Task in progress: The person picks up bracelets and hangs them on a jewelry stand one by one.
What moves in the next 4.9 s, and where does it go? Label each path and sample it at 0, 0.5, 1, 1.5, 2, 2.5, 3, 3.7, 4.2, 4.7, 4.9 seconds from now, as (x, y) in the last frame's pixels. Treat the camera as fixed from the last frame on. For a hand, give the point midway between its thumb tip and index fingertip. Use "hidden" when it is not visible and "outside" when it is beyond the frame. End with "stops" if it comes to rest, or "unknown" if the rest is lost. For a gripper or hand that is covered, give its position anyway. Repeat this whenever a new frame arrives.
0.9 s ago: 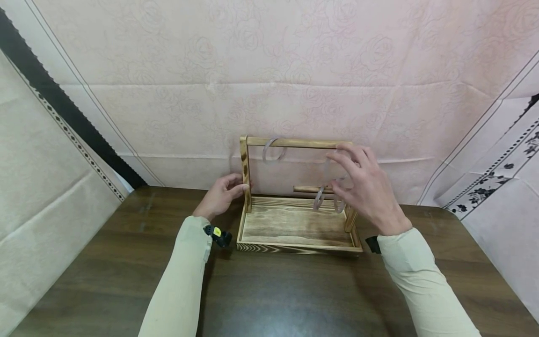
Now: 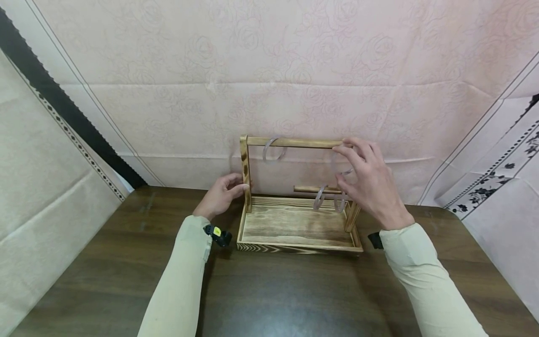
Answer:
translucent pale pink bangle: (342, 161) (343, 157) (341, 156) (338, 154) (333, 154) (332, 154) (328, 154) (321, 155) (317, 155) (312, 155) (309, 154)
right hand: (335, 163) (336, 160) (334, 159) (331, 156) (326, 157) (324, 157) (320, 157) (313, 157) (309, 157) (303, 157) (300, 157)

